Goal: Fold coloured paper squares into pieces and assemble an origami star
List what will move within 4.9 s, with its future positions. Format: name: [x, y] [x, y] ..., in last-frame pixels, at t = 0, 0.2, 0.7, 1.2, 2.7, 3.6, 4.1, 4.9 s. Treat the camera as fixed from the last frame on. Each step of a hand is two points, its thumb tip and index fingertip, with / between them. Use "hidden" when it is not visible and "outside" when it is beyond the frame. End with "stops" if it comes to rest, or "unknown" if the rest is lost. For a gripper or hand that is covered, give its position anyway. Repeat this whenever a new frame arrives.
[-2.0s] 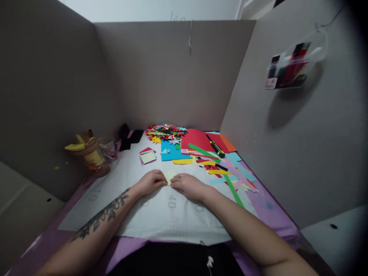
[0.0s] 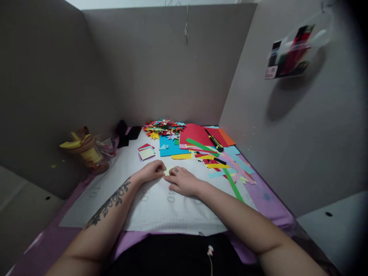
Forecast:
pale yellow-green folded paper: [167, 172] [166, 173] [167, 175] [176, 171] [171, 175] stops
left hand: [164, 174]/[164, 171] [163, 173]/[164, 170] [163, 173]/[164, 172] [170, 165]/[169, 162] [165, 182]/[173, 183] stops
right hand: [169, 187]/[164, 179] [169, 186]/[165, 181] [176, 183]/[172, 183] [177, 167]/[176, 163] [174, 175]/[174, 178] [171, 170]/[172, 172] stops

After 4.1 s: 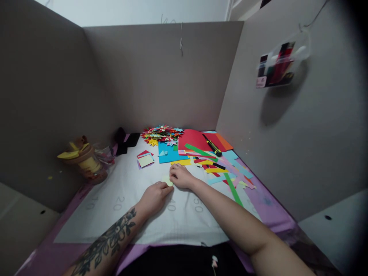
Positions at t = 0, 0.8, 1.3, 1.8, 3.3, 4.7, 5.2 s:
left hand: [167, 193]/[174, 191] [166, 192]/[173, 191] [167, 192]/[173, 193] [168, 193]/[175, 191] [159, 188]/[168, 187] [170, 180]/[169, 182] [170, 180]/[168, 182]
right hand: [171, 177]/[171, 179] [171, 177]/[170, 178] [170, 177]/[170, 179] [170, 177]/[170, 175] [177, 185]/[172, 187] [179, 191]/[179, 194] unknown

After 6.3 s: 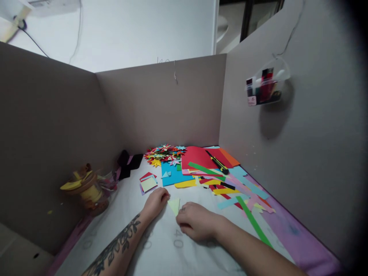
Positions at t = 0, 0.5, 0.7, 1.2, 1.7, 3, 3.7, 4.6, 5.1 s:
pale yellow-green folded paper: [174, 206] [176, 205] [176, 207] [175, 205] [174, 197] [172, 203] [171, 199] stops
left hand: [167, 196]/[168, 197] [173, 205]/[173, 200] [171, 202]/[172, 201] [171, 206]/[169, 204] [173, 196]/[169, 196] [169, 204]/[170, 206] [172, 202]/[169, 202] [175, 201]/[170, 201] [176, 202]/[171, 203]
right hand: [183, 229]/[184, 229] [182, 228]/[183, 229] [183, 228]/[182, 228] [184, 226]/[181, 229] [180, 200]/[182, 204] [180, 206]/[180, 206] [180, 200]/[179, 201] [181, 200]/[178, 199] [180, 199]/[181, 197]

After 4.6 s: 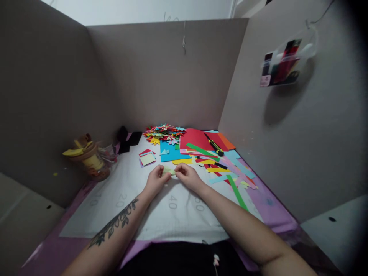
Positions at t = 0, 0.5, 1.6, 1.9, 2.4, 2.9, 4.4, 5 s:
pale yellow-green folded paper: [170, 172] [170, 172] [169, 169] [169, 172] [175, 172] [176, 169] [178, 171] [178, 174]
right hand: [177, 173]/[175, 172] [176, 172]/[177, 171] [177, 176]/[176, 170] [174, 177]/[174, 171] [174, 175]/[176, 174] [176, 173]/[178, 172] [175, 172]/[177, 173] [180, 168]/[185, 161]

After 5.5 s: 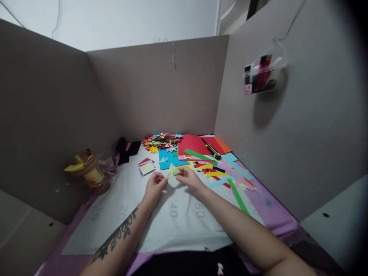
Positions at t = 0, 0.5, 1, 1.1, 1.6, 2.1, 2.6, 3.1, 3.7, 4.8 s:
pale yellow-green folded paper: [173, 172] [177, 173] [170, 181] [170, 181] [172, 178] [171, 178] [171, 181] [170, 183] [168, 182] [164, 177]
left hand: [168, 178]/[163, 178] [172, 184]/[169, 179] [173, 185]/[170, 178] [172, 185]/[169, 178] [171, 181]/[168, 179] [172, 181]/[170, 181] [170, 181]/[168, 181] [166, 183]/[167, 181] [170, 183]/[165, 177] [163, 176]/[160, 174]
right hand: [177, 177]/[178, 171] [178, 176]/[179, 172] [173, 183]/[174, 175] [172, 183]/[174, 177] [173, 183]/[176, 180] [171, 182]/[176, 180] [173, 182]/[175, 181] [175, 182]/[175, 180] [181, 178]/[177, 180] [180, 174]/[180, 177]

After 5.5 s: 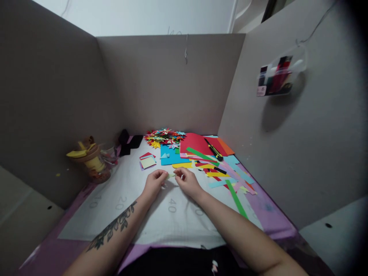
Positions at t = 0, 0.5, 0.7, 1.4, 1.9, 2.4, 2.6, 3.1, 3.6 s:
right hand: [177, 177]/[174, 173] [179, 176]/[176, 172] [180, 176]/[176, 172] [177, 175]/[176, 170] [182, 170]/[183, 167] [178, 175]/[177, 173] [175, 180]/[173, 173] [178, 177]/[173, 174] [176, 174]/[178, 173]

